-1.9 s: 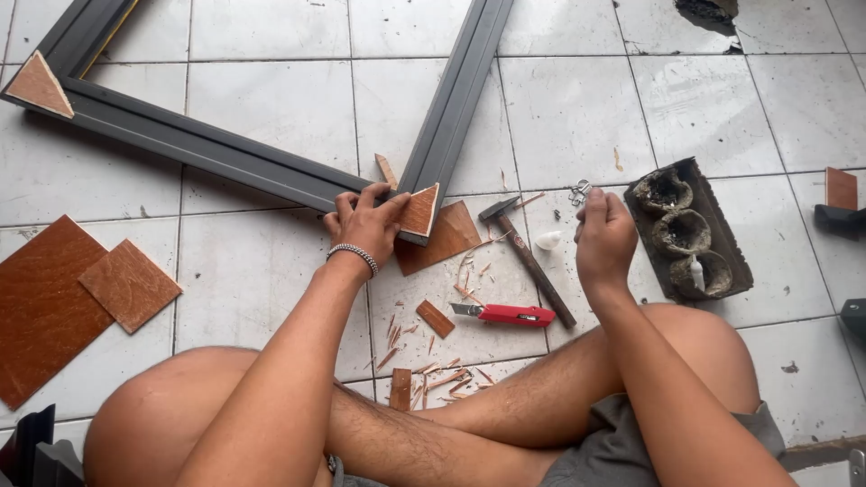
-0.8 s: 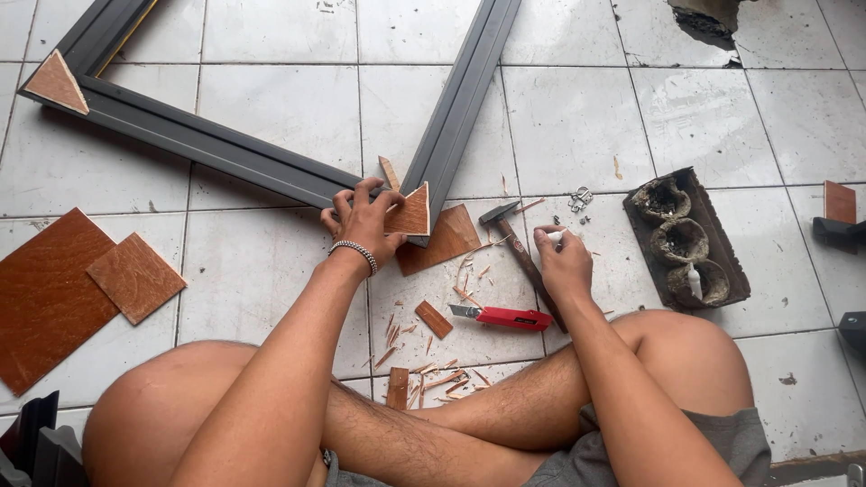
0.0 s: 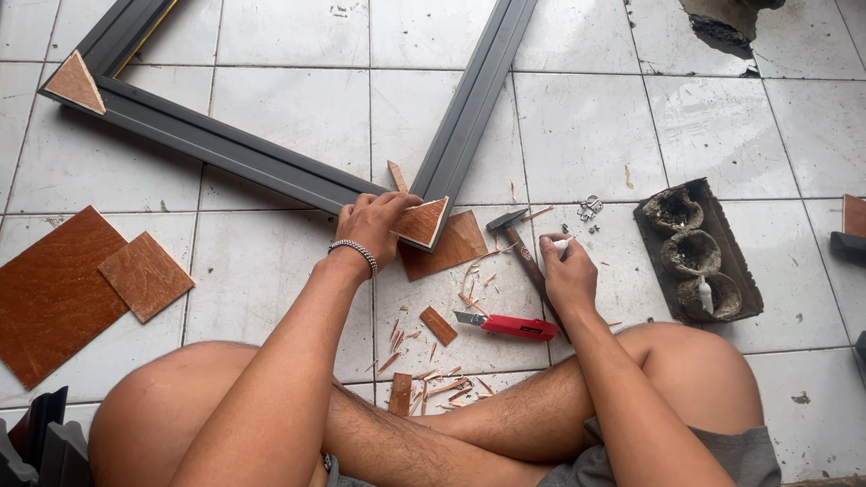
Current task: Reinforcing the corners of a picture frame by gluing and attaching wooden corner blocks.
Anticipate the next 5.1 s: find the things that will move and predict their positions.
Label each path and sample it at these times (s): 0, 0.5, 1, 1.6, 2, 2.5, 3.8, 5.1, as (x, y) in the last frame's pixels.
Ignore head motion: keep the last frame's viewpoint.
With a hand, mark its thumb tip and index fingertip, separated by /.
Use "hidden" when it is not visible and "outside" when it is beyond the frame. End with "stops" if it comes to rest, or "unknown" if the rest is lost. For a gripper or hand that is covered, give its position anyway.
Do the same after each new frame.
small white glue bottle: (562, 246) (486, 244) (461, 225) (458, 224) (456, 224) (452, 236) (461, 257) (439, 264)
left hand: (392, 235)/(415, 204) (425, 248)/(432, 212) (418, 240)/(430, 215) (419, 241)/(431, 217) (419, 239)/(431, 217) (420, 240)/(432, 216) (416, 240)/(423, 227) (384, 225)/(408, 216)
right hand: (546, 243)/(544, 241) (469, 248)/(471, 246) (447, 230)/(453, 247) (445, 230)/(445, 249) (445, 228)/(447, 251) (441, 241)/(447, 264) (455, 259)/(446, 283) (427, 269)/(433, 289)

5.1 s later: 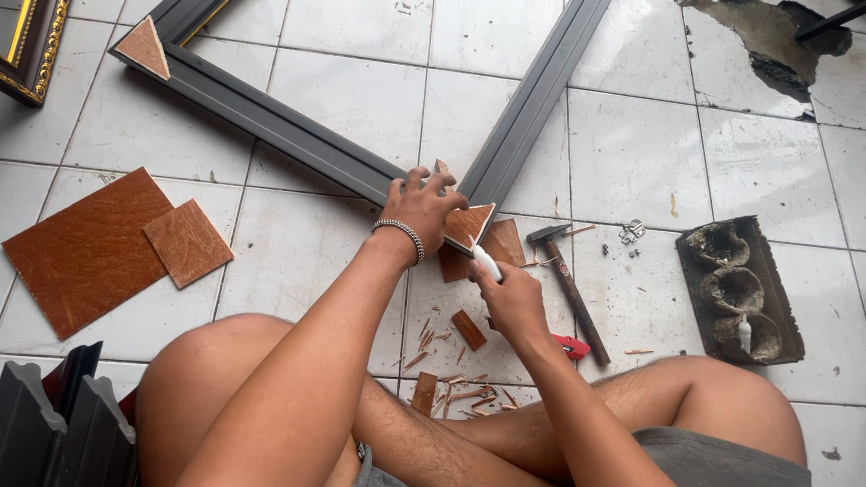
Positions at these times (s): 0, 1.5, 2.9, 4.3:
triangular wooden corner block: (470, 223) (462, 224) (456, 228) (451, 214)
small white glue bottle: (484, 261) (437, 244) (473, 264) (478, 193)
left hand: (434, 216)/(459, 210) (421, 217)/(474, 222) (416, 218)/(465, 225) (476, 282)/(464, 221)
right hand: (474, 265)/(475, 285) (430, 252)/(439, 263) (465, 275)/(470, 289) (482, 197)/(471, 184)

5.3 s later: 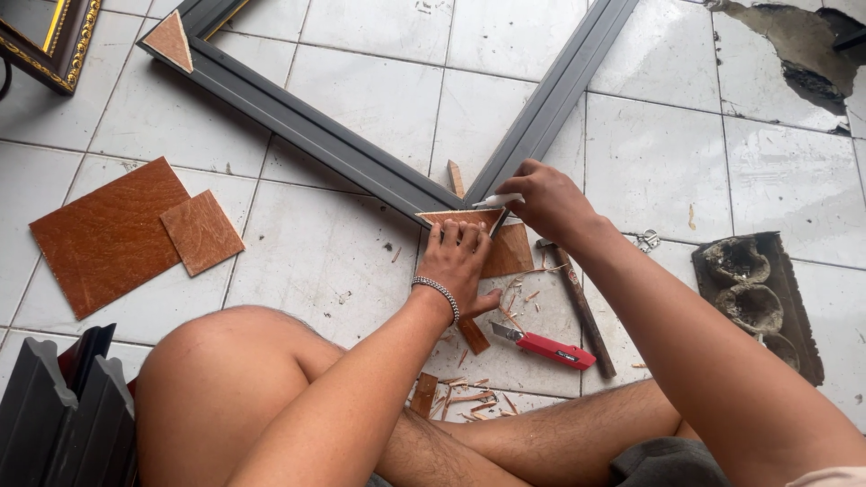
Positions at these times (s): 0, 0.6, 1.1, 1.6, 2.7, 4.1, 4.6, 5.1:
dark grey picture frame: (392, 92) (392, 92) (392, 92) (392, 92) (358, 70) (378, 27) (377, 24) (374, 21)
triangular wooden corner block: (467, 222) (467, 221) (467, 222) (492, 238) (465, 221) (488, 207) stops
small white glue bottle: (503, 200) (500, 203) (628, 275) (653, 298) (648, 289) stops
left hand: (493, 295)/(478, 230) (495, 296)/(480, 231) (501, 282)/(474, 224) (439, 244)/(435, 259) (367, 163)/(391, 175) (440, 180)/(429, 203) (432, 168)/(428, 192) (470, 183)/(428, 190)
right hand: (510, 202)/(499, 194) (510, 205)/(498, 195) (626, 287)/(639, 271) (645, 316)/(654, 291) (427, 251)/(417, 214) (537, 194)/(498, 215) (545, 204)/(502, 211) (458, 213)/(472, 210)

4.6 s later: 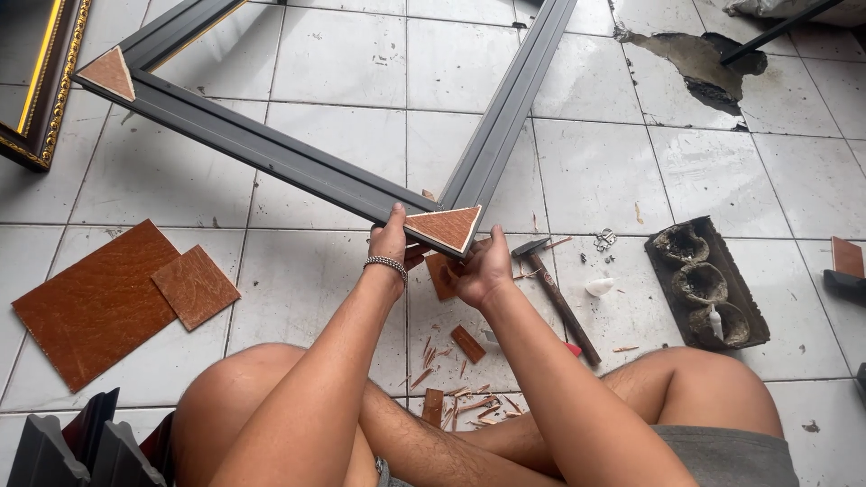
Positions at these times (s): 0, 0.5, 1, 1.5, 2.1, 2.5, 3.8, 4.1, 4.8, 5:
dark grey picture frame: (338, 84) (336, 82) (335, 76) (359, 66) (361, 77) (343, 85) (407, 57) (387, 60) (371, 72) (362, 72)
triangular wooden corner block: (449, 227) (447, 230) (437, 222) (392, 211) (225, 229) (182, 271) (127, 171) (91, 120) (104, 70) (108, 56)
left hand: (397, 203)/(395, 225) (434, 212)/(395, 223) (396, 195)/(383, 218) (351, 184)/(347, 203) (401, 191)/(376, 176) (354, 178)/(354, 191) (312, 151)/(307, 161) (366, 146)/(363, 151) (383, 179)/(359, 181) (372, 177)/(345, 173)
right hand: (502, 223)/(465, 234) (425, 241)/(437, 237) (505, 166)/(479, 174) (457, 120)/(474, 126) (425, 104)/(433, 116) (451, 139)/(446, 195) (511, 114)/(529, 102) (463, 144)/(489, 153) (594, 151)/(602, 171) (595, 165)/(596, 181)

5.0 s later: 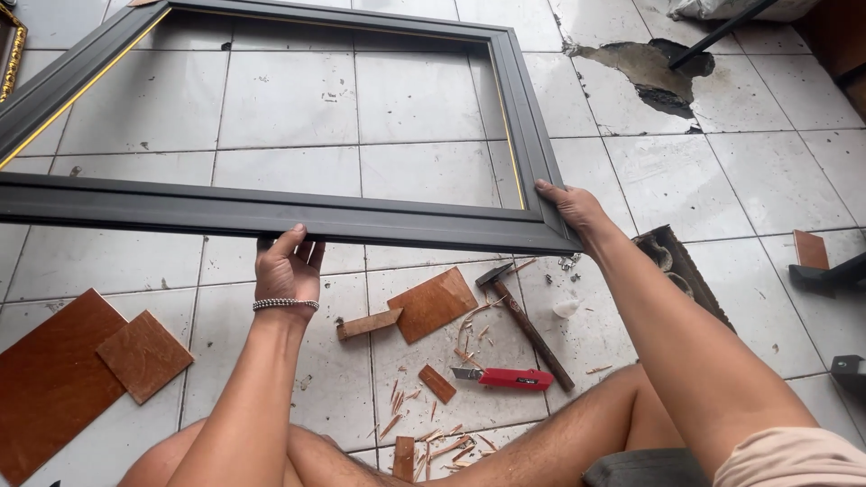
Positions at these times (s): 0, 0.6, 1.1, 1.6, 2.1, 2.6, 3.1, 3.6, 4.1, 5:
dark grey picture frame: (277, 119) (277, 124) (271, 133) (298, 192) stops
left hand: (304, 225)/(278, 222) (308, 227)/(296, 224) (310, 237)/(288, 248) (296, 353)/(286, 309) (301, 404)/(255, 371) (340, 417)/(333, 353) (387, 405)/(395, 337) (424, 387)/(412, 325) (425, 392)/(419, 331) (425, 396)/(420, 339)
right hand: (539, 185)/(544, 199) (460, 216)/(470, 224) (438, 258)/(463, 253) (580, 273)/(573, 269) (645, 338)/(645, 327) (605, 361)/(602, 343) (582, 302)/(578, 295) (544, 285)/(548, 282) (466, 282)/(466, 274) (460, 309)/(457, 294)

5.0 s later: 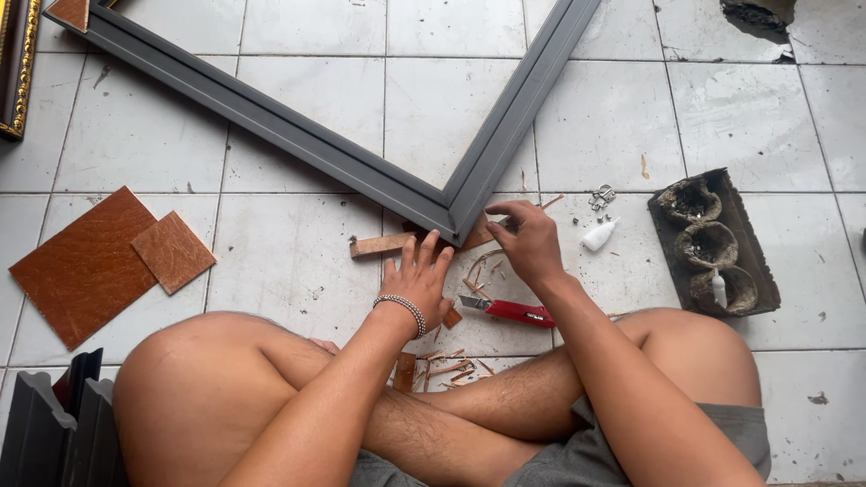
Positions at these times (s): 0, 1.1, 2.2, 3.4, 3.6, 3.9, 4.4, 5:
hammer with wooden handle: hidden (479, 251) (495, 245) (474, 240) (473, 243) (470, 239) (496, 231) (533, 256)
left hand: (446, 304)/(446, 252) (461, 326)/(444, 297) (456, 296)/(443, 279) (456, 305)/(433, 277) (456, 304)/(434, 274) (457, 305)/(433, 274) (461, 303)/(437, 276) (462, 265)/(452, 264)
right hand: (487, 224)/(487, 209) (490, 260)/(480, 218) (496, 223)/(489, 212) (480, 248)/(461, 210) (477, 252)/(463, 211) (472, 250)/(459, 211) (490, 235)/(495, 203) (591, 222)/(587, 213)

